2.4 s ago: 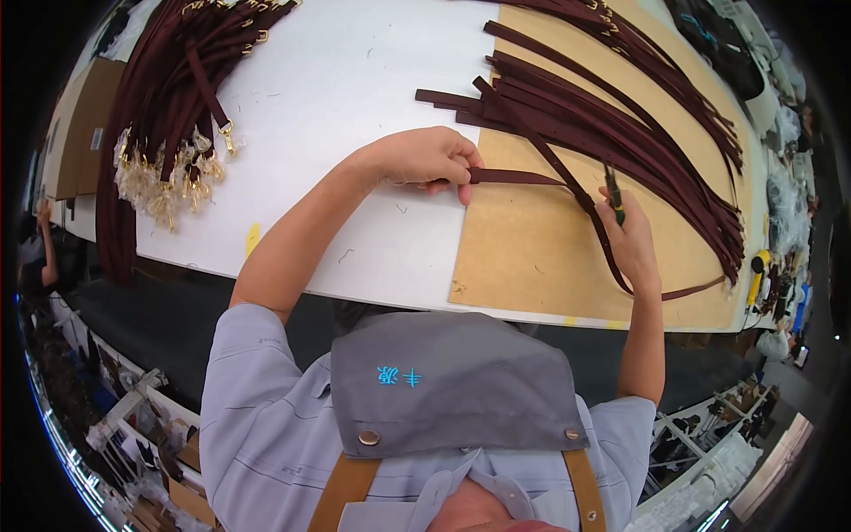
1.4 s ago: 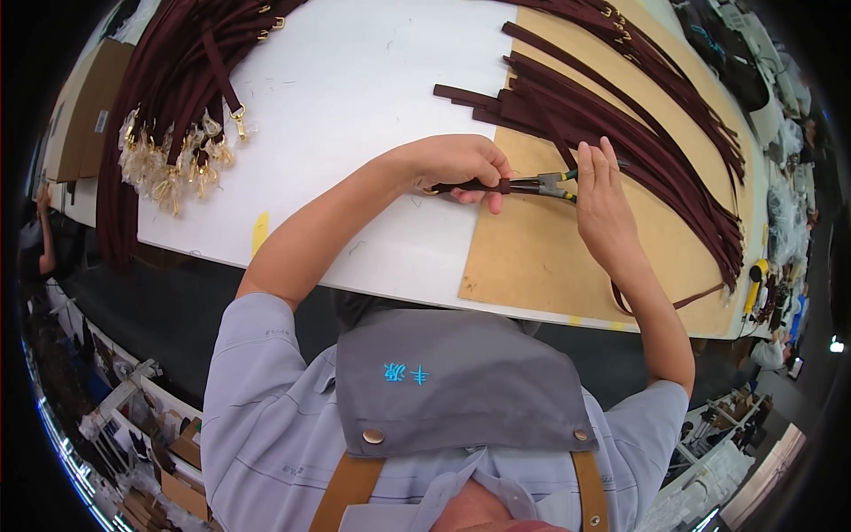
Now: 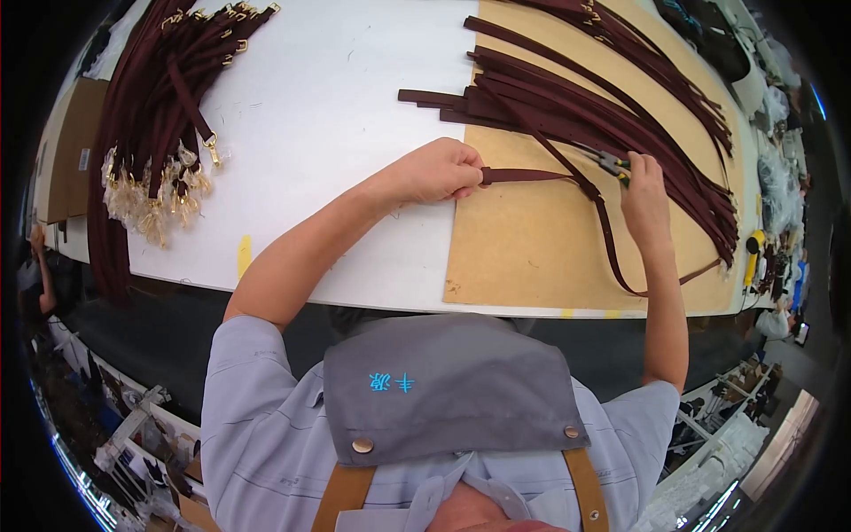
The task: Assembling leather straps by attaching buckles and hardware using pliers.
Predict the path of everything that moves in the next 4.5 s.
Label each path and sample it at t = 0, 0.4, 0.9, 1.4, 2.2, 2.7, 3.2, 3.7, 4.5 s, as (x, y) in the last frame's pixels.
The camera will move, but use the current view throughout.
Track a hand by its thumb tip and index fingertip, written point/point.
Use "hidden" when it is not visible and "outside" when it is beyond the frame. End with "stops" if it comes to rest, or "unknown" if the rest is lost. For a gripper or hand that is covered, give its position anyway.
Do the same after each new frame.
green-handled pliers: (610, 162) (643, 197) (643, 197) (643, 197) (643, 197) (643, 197) (637, 193) (638, 205) (646, 196)
burgundy strap with buckle and clasps: (592, 192) (605, 203) (515, 190) (606, 218) (602, 212) (602, 208) (596, 207) (599, 210) (599, 191)
left hand: (479, 180)/(477, 189) (482, 186)/(474, 196) (483, 187)/(478, 198) (484, 189)/(479, 201) (485, 189)/(483, 200) (488, 195)/(487, 204) (492, 193)/(491, 199) (490, 187)/(486, 196) (484, 171)/(477, 178)
right hand: (618, 177)/(627, 156) (509, 136)/(522, 124) (535, 188)/(542, 186) (518, 188)/(528, 189) (515, 197)/(525, 201) (516, 198)/(518, 201) (638, 198)/(643, 181) (647, 224)/(655, 211) (651, 221)/(656, 222)

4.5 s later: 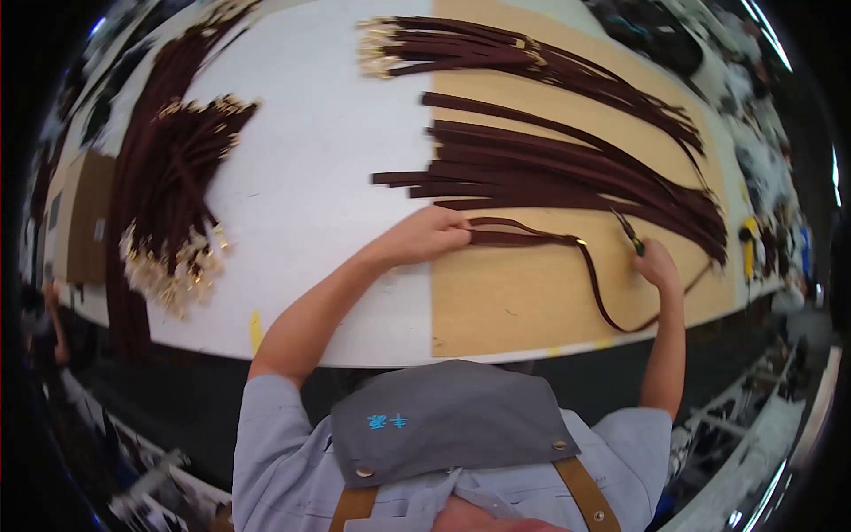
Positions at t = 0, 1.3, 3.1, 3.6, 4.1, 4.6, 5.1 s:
green-handled pliers: (632, 235) (539, 232) (629, 232) (636, 248) stops
burgundy strap with buckle and clasps: (576, 241) (560, 241) (587, 243) (536, 248) (498, 254) (584, 275) (585, 268)
left hand: (470, 237)/(466, 243) (477, 237)/(472, 245) (481, 240)/(480, 247) (477, 249)/(475, 247) (478, 253)/(477, 261) (480, 259)/(478, 267) (482, 264)/(482, 271)
right hand: (640, 258)/(646, 258) (581, 244)/(578, 205) (624, 238)/(633, 222) (517, 220)/(521, 218) (511, 254)/(522, 249) (508, 257)/(516, 261) (507, 266)/(511, 268)

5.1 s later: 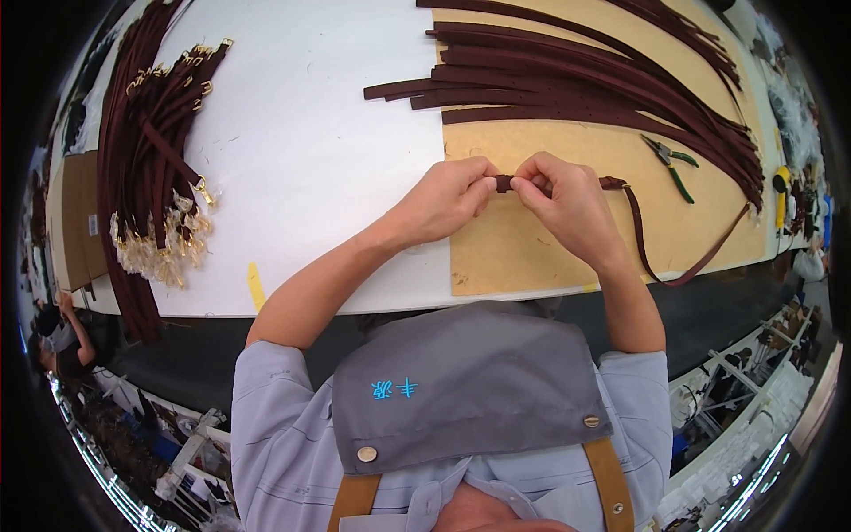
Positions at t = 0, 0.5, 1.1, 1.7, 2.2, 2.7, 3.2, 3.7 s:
burgundy strap with buckle and clasps: (616, 184) (617, 184) (617, 179) (619, 170) (513, 185) (510, 161) (510, 167) (509, 181)
left hand: (490, 183)/(491, 190) (490, 191)/(494, 199) (483, 184)/(489, 189) (494, 187)/(498, 187) (501, 198)/(501, 188) (462, 97)/(474, 100) (461, 86)/(495, 105) (460, 89)/(492, 108)
right hand: (520, 183)/(526, 185) (518, 192)/(523, 196) (513, 182)/(519, 185) (518, 180)/(524, 185) (524, 183)/(534, 181) (492, 107)/(508, 121) (492, 109)/(496, 120) (487, 121)/(484, 138)

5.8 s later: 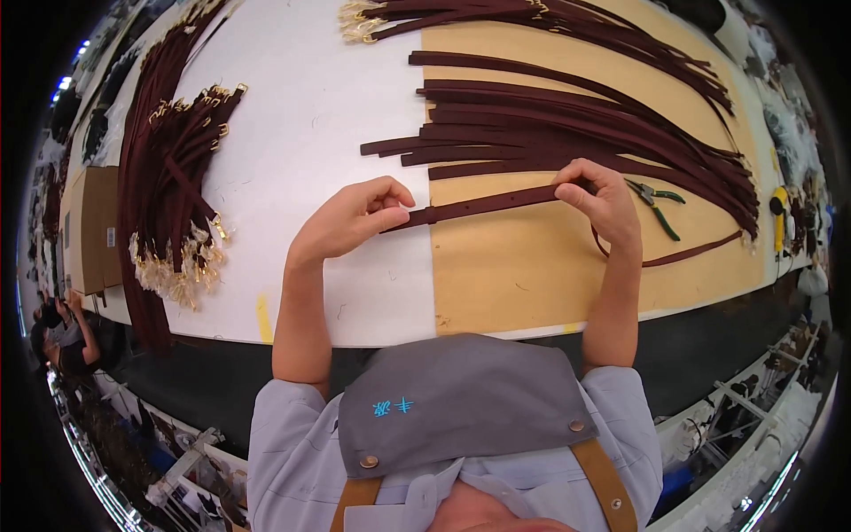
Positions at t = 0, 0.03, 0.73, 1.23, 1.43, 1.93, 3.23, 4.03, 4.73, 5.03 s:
burgundy strap with buckle and clasps: (539, 196) (539, 196) (573, 215) (532, 216) (507, 170) (575, 77) (580, 43) stops
long burgundy strap with holes: hidden hidden hidden hidden hidden hidden hidden (701, 157) (591, 167) (593, 227)
left hand: (404, 214)/(398, 217) (405, 215)/(400, 220) (441, 221)/(435, 228) (349, 227)/(349, 233) (195, 223)/(199, 231) (284, 51)/(285, 67) (440, 87)/(437, 81) (661, 165)/(655, 136) (480, 197)/(474, 190) (437, 221)/(432, 202)
right hand: (559, 178)/(565, 183) (559, 183)/(565, 185) (459, 240)/(460, 216) (540, 223)/(540, 211) (658, 228)/(658, 225) (812, 221)/(818, 211) (625, 105)/(626, 104) (727, 171)/(732, 158) (650, 181)/(654, 136) (526, 209)/(519, 189)

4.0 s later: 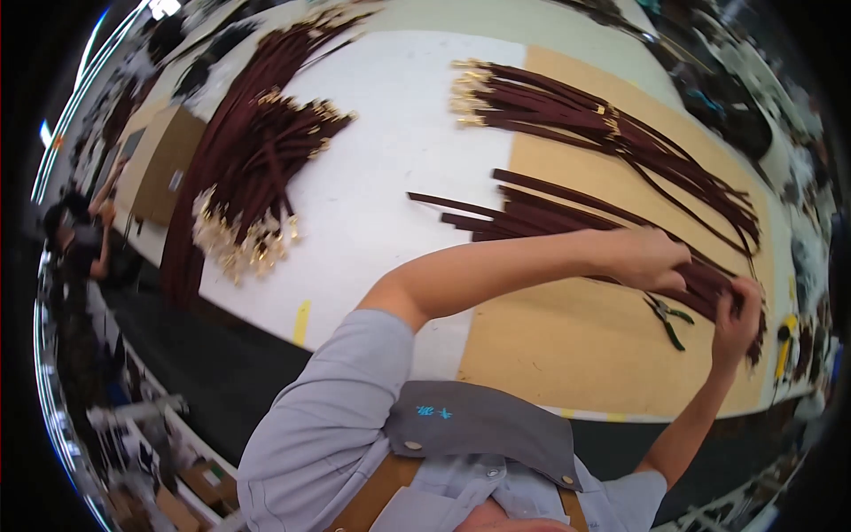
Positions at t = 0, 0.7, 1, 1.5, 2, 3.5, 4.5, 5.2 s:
long burgundy strap with holes: (711, 283) (620, 280) (609, 330) (590, 307) (604, 361) (616, 377) (631, 378) (626, 373)
short burgundy strap with gold buckle: (281, 184) (281, 184) (281, 184) (281, 184) (281, 184) (407, 294) (436, 268) (434, 270)
left hand: (675, 286)/(677, 263) (527, 284)/(523, 277) (486, 294)/(486, 277) (448, 284)/(451, 272) (478, 297)/(480, 285) (455, 323)/(460, 317) (514, 286)/(523, 259) (510, 286)/(522, 267)
right hand: (734, 298)/(739, 286) (665, 300)/(676, 263) (560, 304)/(558, 287) (566, 318)/(569, 299) (508, 308)/(508, 306) (509, 284)/(504, 286) (549, 264)/(545, 272) (537, 286)/(535, 295)

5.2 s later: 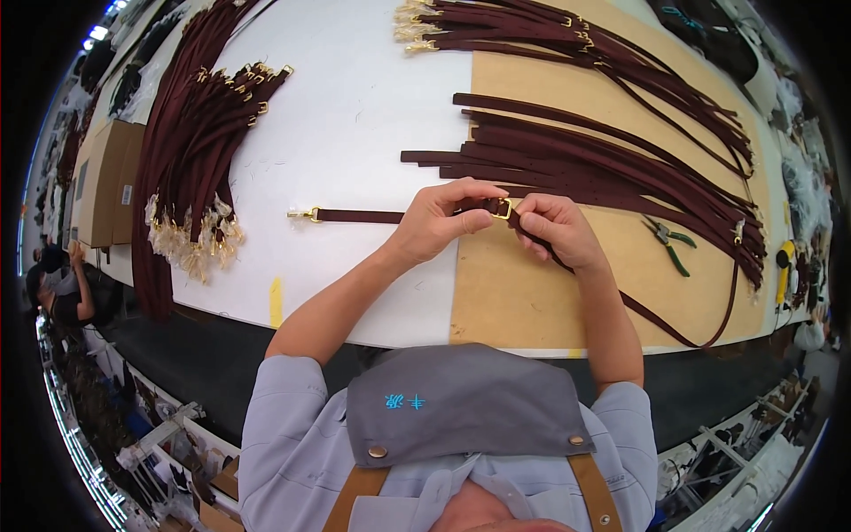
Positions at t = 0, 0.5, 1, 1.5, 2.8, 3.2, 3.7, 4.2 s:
long burgundy strap with holes: (636, 306) (646, 317) (633, 285) (627, 287) (615, 292) (600, 288) (657, 313) (642, 305)
short burgundy strap with gold buckle: (399, 217) (443, 233) (449, 237) (436, 241) (403, 248) (414, 252) (411, 253) (407, 255)
left hand: (491, 220)/(502, 195) (564, 215)/(557, 192) (588, 248)/(571, 241) (585, 241)/(565, 251) (536, 248)/(545, 243) (534, 256)/(542, 251) stops
right hand: (522, 215)/(521, 225) (624, 174)/(591, 185) (665, 240)/(655, 228) (657, 244)/(647, 230) (442, 259)/(452, 247) (578, 251)/(583, 251) (563, 256)/(573, 259) (551, 256)/(559, 258)

